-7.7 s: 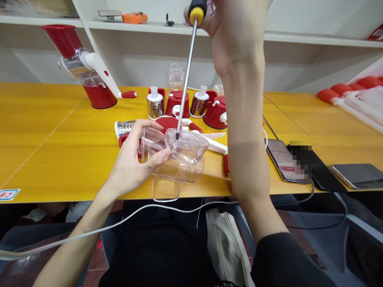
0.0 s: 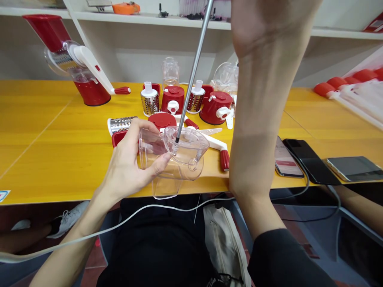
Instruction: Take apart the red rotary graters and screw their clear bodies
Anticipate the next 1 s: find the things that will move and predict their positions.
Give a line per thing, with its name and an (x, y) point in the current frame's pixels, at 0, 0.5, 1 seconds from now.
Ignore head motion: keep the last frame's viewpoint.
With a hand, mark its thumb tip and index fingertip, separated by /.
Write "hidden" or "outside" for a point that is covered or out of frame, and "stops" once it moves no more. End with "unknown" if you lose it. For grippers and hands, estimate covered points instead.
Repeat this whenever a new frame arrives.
left hand: (175, 158)/(158, 135) (170, 150)/(156, 134) (170, 153)/(155, 133)

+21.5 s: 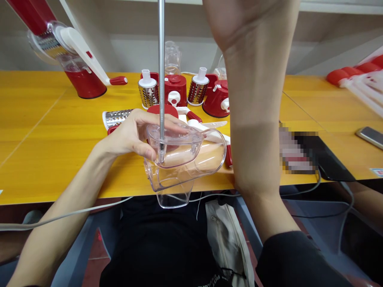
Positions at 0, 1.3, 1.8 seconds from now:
left hand: (153, 167)/(181, 132) (154, 165)/(180, 132) (161, 165)/(183, 132)

